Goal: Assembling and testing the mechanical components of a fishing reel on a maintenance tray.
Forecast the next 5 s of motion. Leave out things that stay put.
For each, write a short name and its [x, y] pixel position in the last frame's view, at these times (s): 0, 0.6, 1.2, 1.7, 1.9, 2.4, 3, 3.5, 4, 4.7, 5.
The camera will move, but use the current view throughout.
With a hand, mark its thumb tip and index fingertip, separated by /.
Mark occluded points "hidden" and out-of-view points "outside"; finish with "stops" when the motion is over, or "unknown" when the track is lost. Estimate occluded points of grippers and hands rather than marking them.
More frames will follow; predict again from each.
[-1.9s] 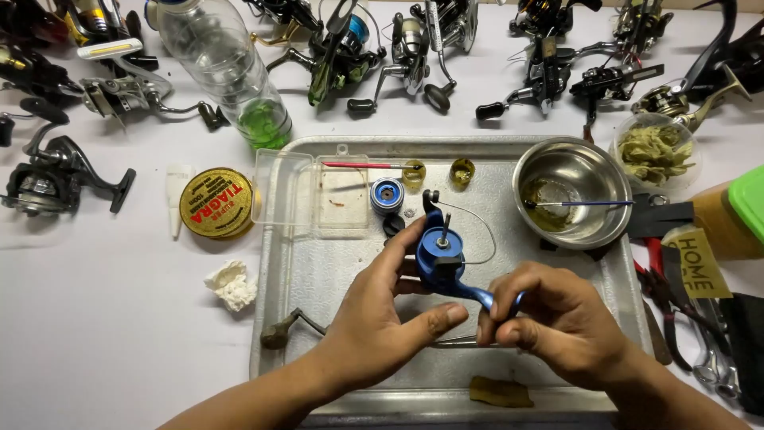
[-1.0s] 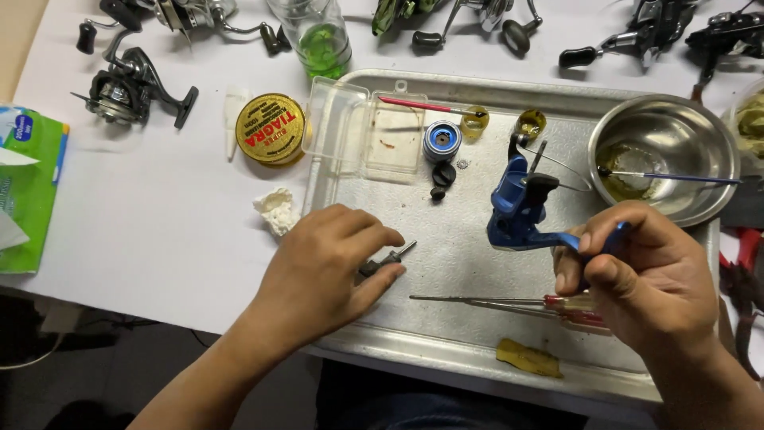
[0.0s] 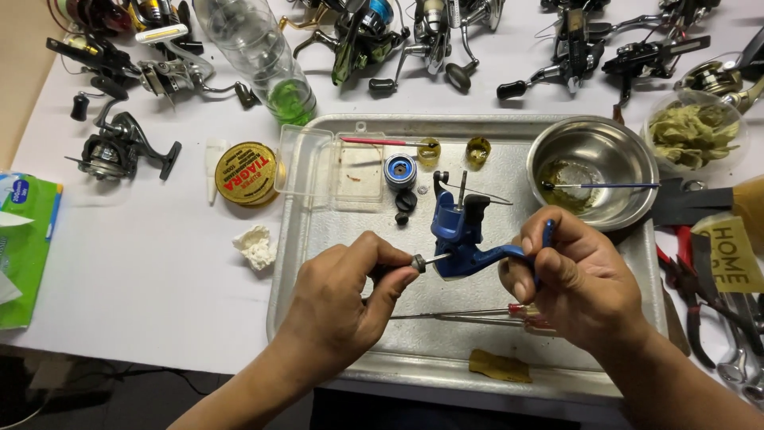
blue spinning reel body: [460, 239] [463, 231] [475, 229] [469, 238] [471, 230] [436, 265] [294, 275] [337, 256] [425, 213] [427, 232] [426, 232]
dark metal reel crank handle: [403, 265] [414, 252] [425, 246] [408, 259] [391, 269] [348, 295] [295, 327] [326, 306] [370, 281] [372, 304] [370, 302]
black-capped handle screw: [402, 217] [402, 217] [402, 217] [402, 217] hidden hidden hidden [451, 218] [491, 222] [469, 243] [469, 246]
left hand: [412, 272]/[403, 267] [412, 250]/[407, 260] [427, 252]/[420, 258] [438, 265]/[430, 260] [445, 260]/[428, 256] [453, 307]/[434, 222] [289, 276]/[304, 233] [336, 252]/[360, 228] [434, 189]/[425, 217] [433, 213]/[425, 234] [434, 217]/[407, 237]
right hand: [544, 259]/[532, 254] [492, 313]/[492, 300] [477, 317]/[480, 306] [476, 336]/[477, 323] [484, 322]/[481, 309] [423, 375]/[426, 346] [417, 209]/[397, 213] [439, 224]/[426, 218] [490, 231]/[489, 212] [461, 254]/[466, 234] [461, 260]/[465, 235]

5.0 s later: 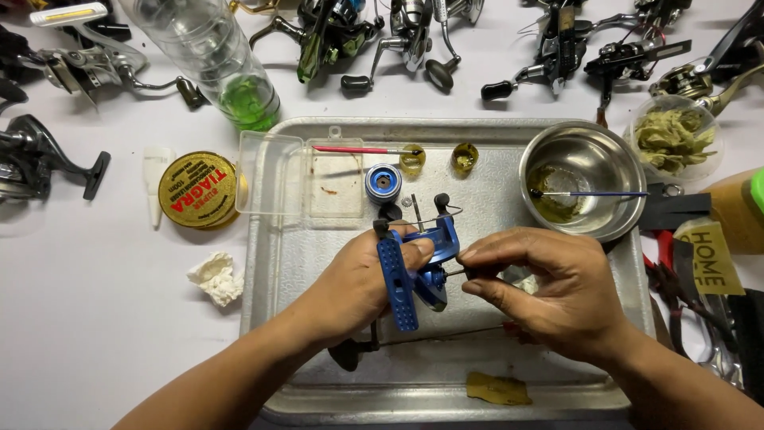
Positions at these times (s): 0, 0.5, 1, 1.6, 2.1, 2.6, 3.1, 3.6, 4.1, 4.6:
blue spinning reel body: [424, 260] [425, 259] [424, 260] [423, 260] [427, 259] [408, 255] [421, 261] [429, 258] stops
left hand: [431, 243]/[403, 267] [427, 245]/[415, 266] [428, 245]/[414, 268] [429, 248]/[424, 262] [432, 250]/[429, 263] [406, 249]/[407, 256] [426, 256]/[419, 259] [439, 257]/[421, 265] stops
right hand: [464, 290]/[468, 264] [462, 286]/[464, 260] [455, 289]/[461, 262] [457, 275]/[464, 265] [462, 268]/[472, 279] [466, 278]/[466, 259] [452, 289]/[454, 261] [457, 274]/[468, 280] [463, 269]/[471, 284] [460, 278]/[456, 259]

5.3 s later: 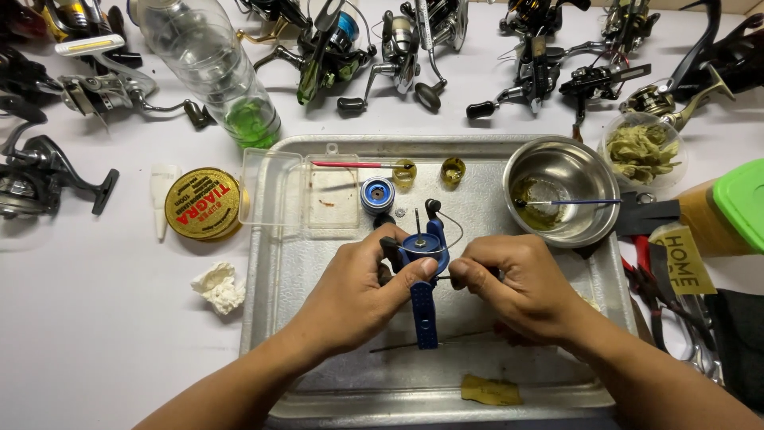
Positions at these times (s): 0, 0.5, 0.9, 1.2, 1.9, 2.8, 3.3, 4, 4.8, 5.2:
left hand: [433, 263]/[408, 272] [431, 261]/[411, 268] [433, 263]/[410, 271] [433, 261]/[408, 270] [431, 258]/[415, 260] [422, 252]/[411, 244] [426, 255]/[415, 244] stops
right hand: [453, 263]/[467, 291] [446, 284]/[453, 266] [449, 277]/[454, 266] [451, 268]/[453, 263] [450, 267]/[453, 263] [449, 271]/[444, 260] [444, 274]/[448, 263] [449, 253]/[456, 288] [454, 256]/[454, 287] [448, 266]/[447, 270]

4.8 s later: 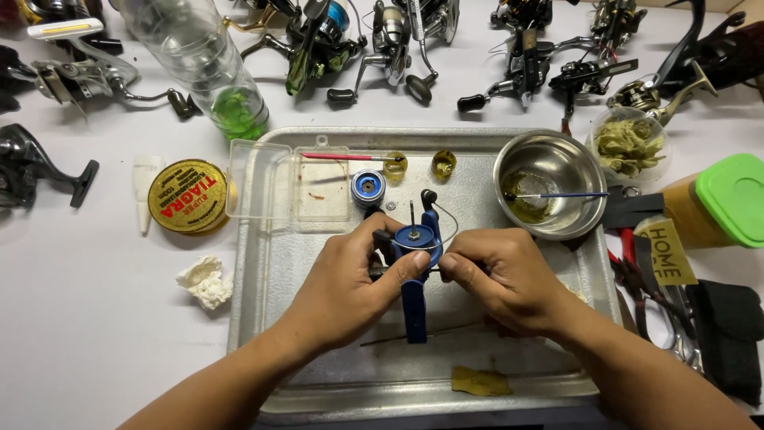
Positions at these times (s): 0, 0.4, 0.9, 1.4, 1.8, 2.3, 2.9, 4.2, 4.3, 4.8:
right hand: [445, 249]/[445, 279] [439, 258]/[437, 262] [443, 250]/[443, 272] [443, 260]/[444, 256] [443, 259]/[449, 276] [442, 256]/[446, 269] [442, 263]/[440, 253] [440, 270]/[444, 262] [441, 263]/[443, 261] [441, 254]/[443, 267]

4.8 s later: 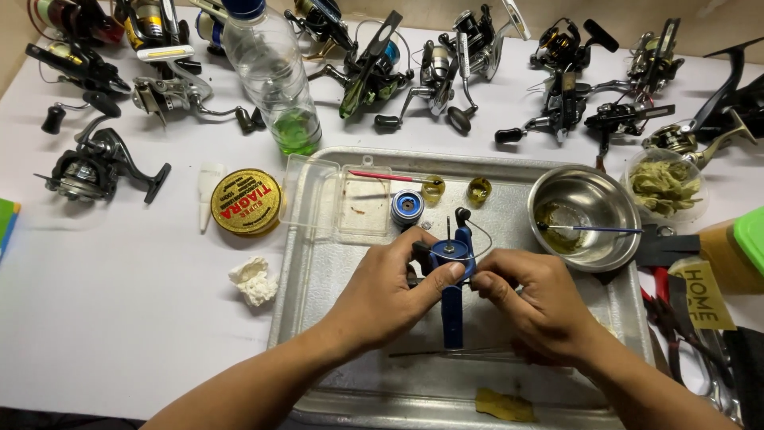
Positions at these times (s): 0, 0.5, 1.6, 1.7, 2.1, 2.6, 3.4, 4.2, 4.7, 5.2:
right hand: [477, 275]/[476, 288] [479, 276]/[477, 284] [475, 269]/[476, 280] [483, 264]/[479, 289] [478, 266]/[479, 281] [480, 265]/[473, 277] [476, 275]/[476, 275] [476, 287]/[489, 247] [473, 292]/[489, 240] [473, 291]/[475, 270]

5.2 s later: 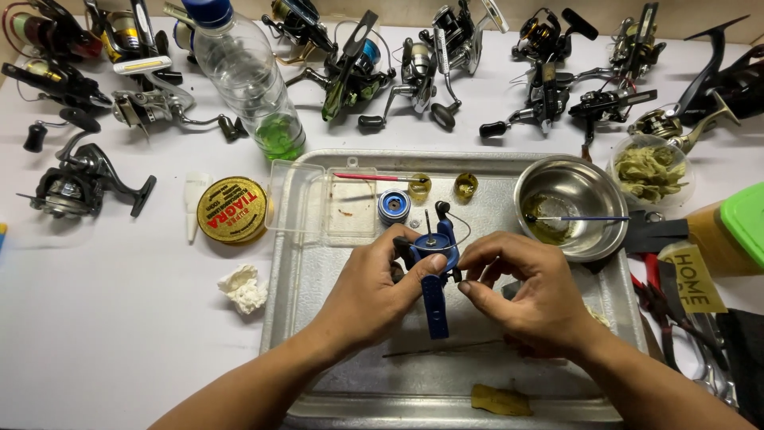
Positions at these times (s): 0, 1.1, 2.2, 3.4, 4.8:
right hand: [460, 286]/[461, 265] [459, 281]/[462, 272] [463, 279]/[468, 255] [479, 265]/[472, 238] [461, 279]/[471, 239]

